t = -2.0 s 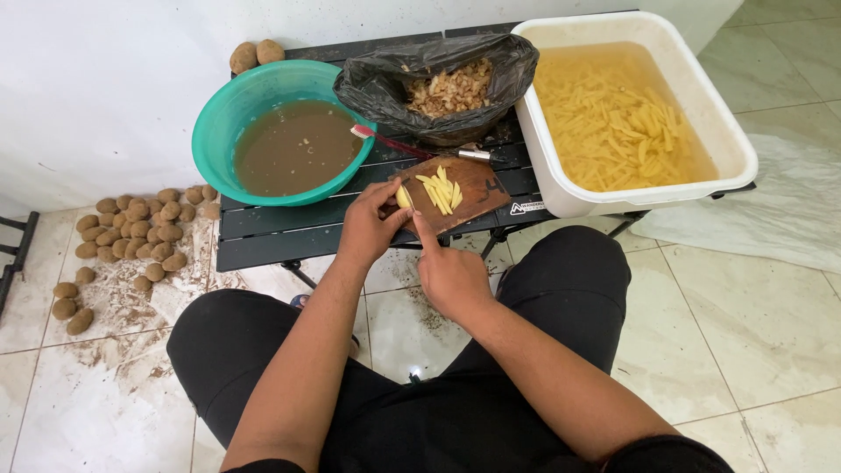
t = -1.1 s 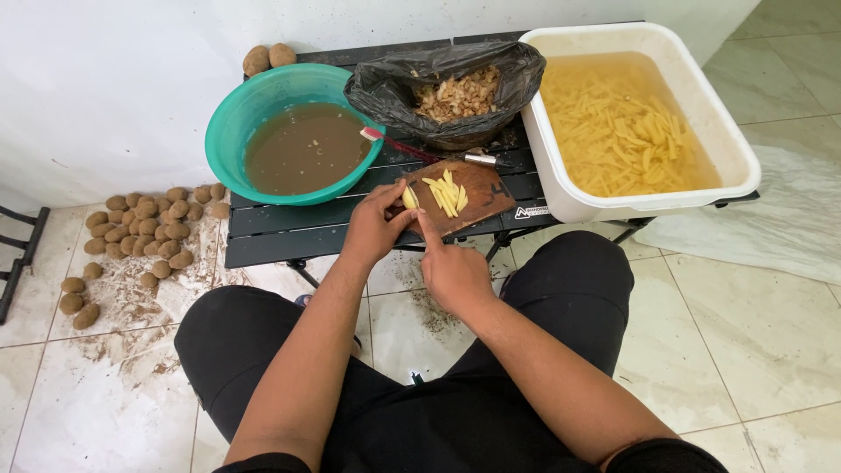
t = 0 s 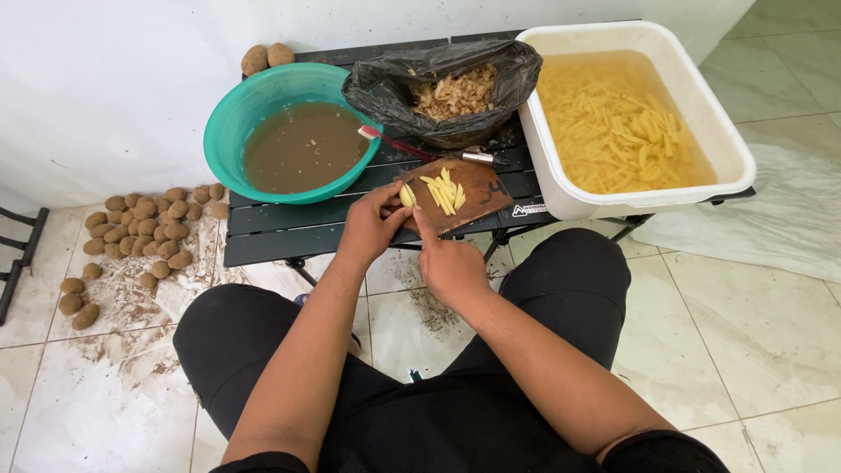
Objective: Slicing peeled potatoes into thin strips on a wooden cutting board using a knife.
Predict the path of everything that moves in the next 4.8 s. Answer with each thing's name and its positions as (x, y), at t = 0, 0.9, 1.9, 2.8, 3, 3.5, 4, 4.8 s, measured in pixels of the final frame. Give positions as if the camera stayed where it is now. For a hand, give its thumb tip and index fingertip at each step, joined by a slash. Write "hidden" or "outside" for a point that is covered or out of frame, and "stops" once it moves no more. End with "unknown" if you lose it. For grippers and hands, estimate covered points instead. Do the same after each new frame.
small knife with orange handle: (417, 209) (417, 215) (425, 225) (425, 225) (424, 226) (424, 226) (425, 216) (415, 213)

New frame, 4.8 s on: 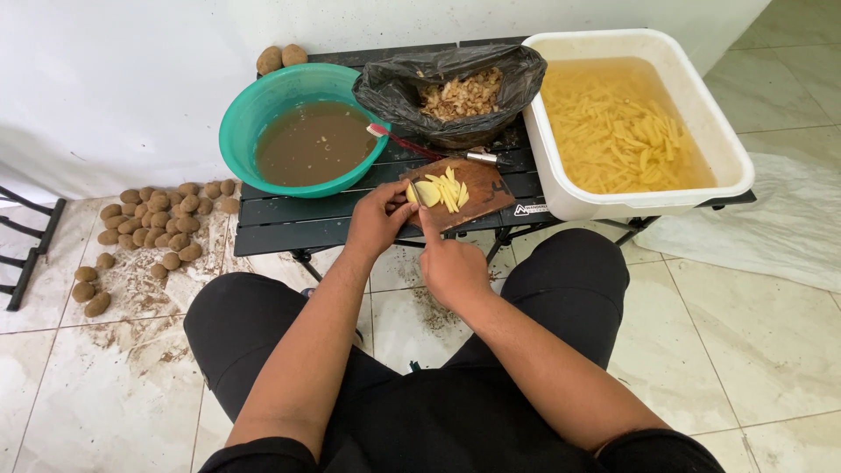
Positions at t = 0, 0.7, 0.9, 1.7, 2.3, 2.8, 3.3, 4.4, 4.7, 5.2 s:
small knife with orange handle: (423, 208) (419, 206) (417, 206) (427, 215) stops
left hand: (415, 206)/(407, 185) (410, 206)/(409, 183) (409, 206)/(409, 183) (416, 210)/(412, 183) (418, 212)/(423, 194) (417, 213)/(423, 195) (410, 214)/(416, 194) (406, 219)/(403, 202) (406, 214)/(401, 196) (406, 212)/(403, 194)
right hand: (430, 247)/(428, 209) (423, 240)/(424, 203) (422, 238)/(421, 201) (432, 246)/(432, 212) (432, 249)/(429, 219) (432, 247)/(429, 217) (439, 258)/(434, 227) (435, 253)/(431, 220) stops

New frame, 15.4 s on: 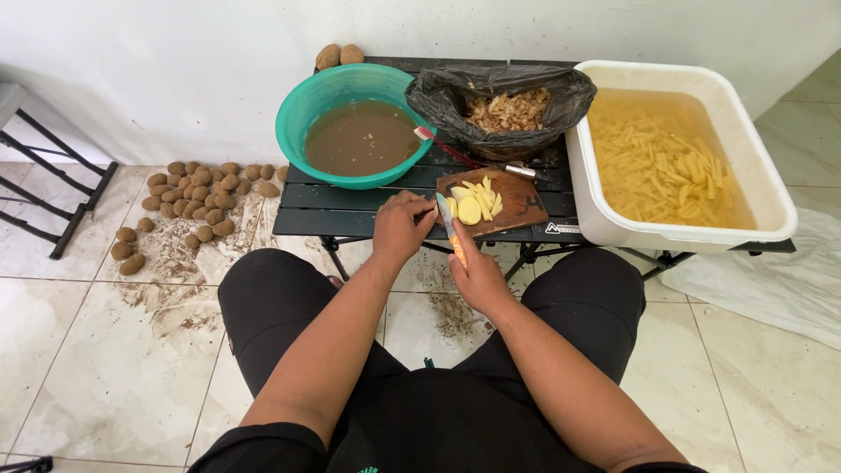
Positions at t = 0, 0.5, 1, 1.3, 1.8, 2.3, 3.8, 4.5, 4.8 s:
round potato slice: (469, 212) (469, 212) (469, 212) (469, 212) (469, 212) (469, 212) (420, 221) (424, 218) (437, 214)
left hand: (432, 214)/(434, 205) (435, 214)/(436, 205) (435, 214)/(436, 205) (435, 214)/(436, 205) (435, 213)/(437, 205) (437, 213)/(438, 206) (417, 216)/(416, 205) (423, 229)/(420, 206) (438, 227)/(435, 203)

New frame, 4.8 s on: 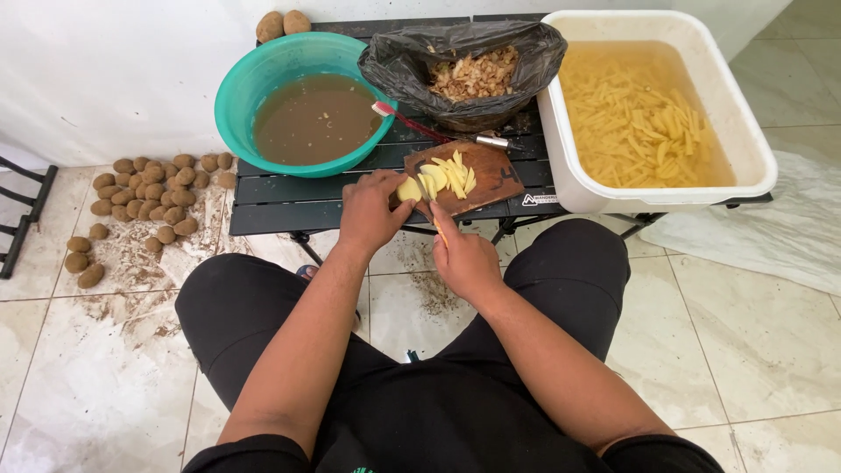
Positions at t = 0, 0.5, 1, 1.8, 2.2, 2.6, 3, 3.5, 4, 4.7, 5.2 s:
small knife with orange handle: (432, 206) (426, 205) (423, 205) stops
right hand: (441, 237)/(434, 202) (435, 242)/(430, 205) (431, 241)/(427, 204) (431, 243)/(429, 203) (428, 246)/(425, 206) (423, 240)/(420, 201) (422, 237)/(421, 201) (428, 247)/(427, 206) (423, 247)/(421, 207) (420, 236)/(417, 200) (425, 236)/(426, 202)

